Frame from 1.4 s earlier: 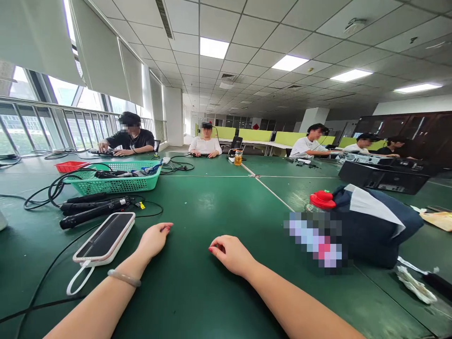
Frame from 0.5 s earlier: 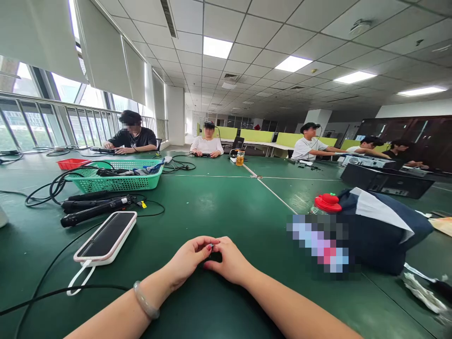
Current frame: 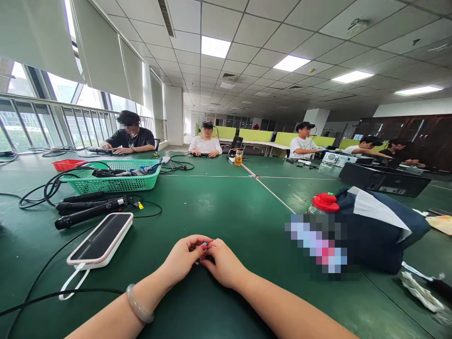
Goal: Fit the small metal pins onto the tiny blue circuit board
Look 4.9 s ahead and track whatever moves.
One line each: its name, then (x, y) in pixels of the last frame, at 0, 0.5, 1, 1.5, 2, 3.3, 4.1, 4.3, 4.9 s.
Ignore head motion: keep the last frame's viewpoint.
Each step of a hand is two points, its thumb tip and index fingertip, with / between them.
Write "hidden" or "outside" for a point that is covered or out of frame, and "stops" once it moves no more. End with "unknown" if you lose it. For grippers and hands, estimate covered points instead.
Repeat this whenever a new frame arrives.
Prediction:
tiny blue circuit board: (208, 246) (204, 246) (200, 246) (202, 245) (206, 247) (209, 248) (206, 248) (194, 239) (203, 246)
left hand: (211, 246)/(212, 244) (209, 251)/(211, 253) (204, 240)/(205, 241) (206, 247)/(207, 242) (209, 254)/(210, 245) (209, 255)/(213, 244) (208, 253)/(212, 238) (199, 242)/(203, 237) (205, 250)/(208, 243)
right hand: (203, 261)/(200, 261) (213, 256)/(210, 256) (214, 251)/(210, 253) (216, 244)/(210, 244) (212, 246)/(212, 250) (213, 242)/(215, 253) (210, 246)/(210, 254) (213, 253)/(216, 256) (214, 246)/(212, 251)

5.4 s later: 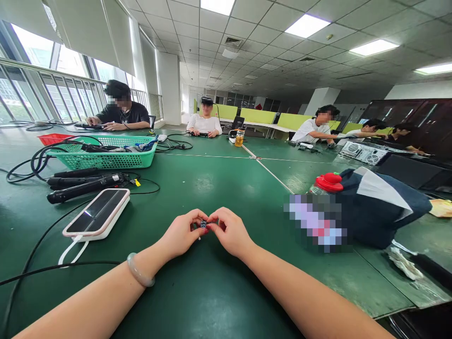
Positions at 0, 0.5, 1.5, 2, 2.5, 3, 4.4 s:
tiny blue circuit board: (203, 225) (204, 225) (202, 225) (205, 226) (190, 216) (194, 218) (202, 220)
left hand: (207, 229)/(208, 224) (206, 229)/(209, 224) (205, 229)/(205, 224) (209, 231)/(209, 226) (193, 217)/(193, 214) (197, 220)/(197, 216) (209, 220)/(207, 218)
right hand: (211, 224)/(209, 224) (209, 223)/(211, 231) (208, 224)/(207, 228) (208, 226)/(210, 224) (198, 241)/(194, 235) (204, 233)/(205, 235) (209, 224)/(203, 221)

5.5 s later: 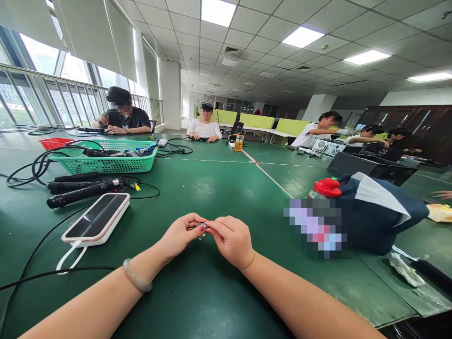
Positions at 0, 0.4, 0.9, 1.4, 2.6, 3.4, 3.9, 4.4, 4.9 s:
small metal pin: (200, 238) (200, 238) (200, 238) (199, 241) (207, 241) (210, 236) (212, 233) (207, 232) hidden
left hand: (209, 227)/(208, 225) (206, 223)/(203, 222) (204, 225)/(202, 222) (203, 225)/(201, 219) (204, 228)/(203, 223) (203, 228)/(202, 223) (205, 233)/(204, 227) (208, 237)/(207, 232) (208, 237)/(207, 231)
right hand: (209, 228)/(207, 225) (212, 225)/(206, 215) (206, 238)/(205, 238) (206, 239)/(206, 241) (210, 238)/(210, 241) (211, 239)/(210, 242) (219, 229)/(218, 234) (211, 228)/(209, 233) (211, 229)/(208, 233)

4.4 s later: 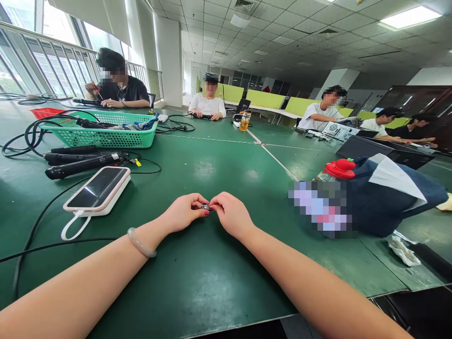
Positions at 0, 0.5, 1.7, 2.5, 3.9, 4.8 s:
tiny blue circuit board: (206, 207) (205, 207) hidden hidden (189, 210) (203, 205)
left hand: (209, 212)/(208, 208) (210, 213)/(209, 207) (149, 191)/(156, 190) (161, 185)/(164, 183) (189, 210)/(194, 203) (201, 195)/(205, 195)
right hand: (213, 204)/(210, 208) (213, 205)/(210, 209) (217, 202)/(218, 208) (213, 208)/(212, 212) (210, 217)/(208, 215) (213, 211)/(212, 211)

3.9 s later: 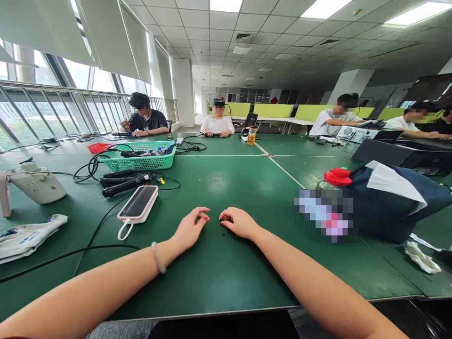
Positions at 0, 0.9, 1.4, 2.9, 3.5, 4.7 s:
tiny blue circuit board: (205, 217) (216, 213) (222, 211) (222, 210) (222, 211) (217, 211)
left hand: (205, 217)/(209, 211) (214, 204)/(218, 205) (223, 215)/(226, 207) (224, 215)/(224, 207) (224, 216)/(225, 208) (220, 215)/(221, 208)
right hand: (222, 223)/(220, 222) (224, 218)/(224, 218) (224, 210)/(226, 215) (226, 209)/(227, 213) (226, 208)/(227, 212) (230, 225)/(230, 226)

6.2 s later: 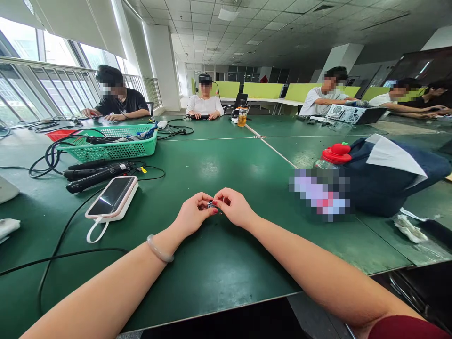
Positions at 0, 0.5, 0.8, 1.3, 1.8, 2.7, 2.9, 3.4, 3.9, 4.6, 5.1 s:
tiny black connector: (216, 223) (216, 223) (216, 223) (216, 223) (216, 223) (216, 223) (216, 223) (216, 223) (214, 221) (213, 202) hidden
left hand: (217, 210)/(213, 204) (216, 208)/(212, 201) (214, 207)/(213, 198) (212, 208)/(213, 199) (212, 210)/(214, 202) (216, 212)/(216, 205) (216, 211)/(216, 204) (212, 205)/(212, 198) (209, 203)/(208, 197) (214, 207)/(212, 201) (215, 204)/(213, 197)
right hand: (214, 202)/(215, 205) (220, 203)/(220, 206) (220, 211)/(222, 214) (222, 209)/(221, 213) (220, 208)/(220, 212) (212, 205)/(213, 209) (212, 205)/(214, 208) (218, 197)/(219, 203) (214, 219)/(214, 221) (218, 203)/(210, 203) (218, 203)/(207, 200)

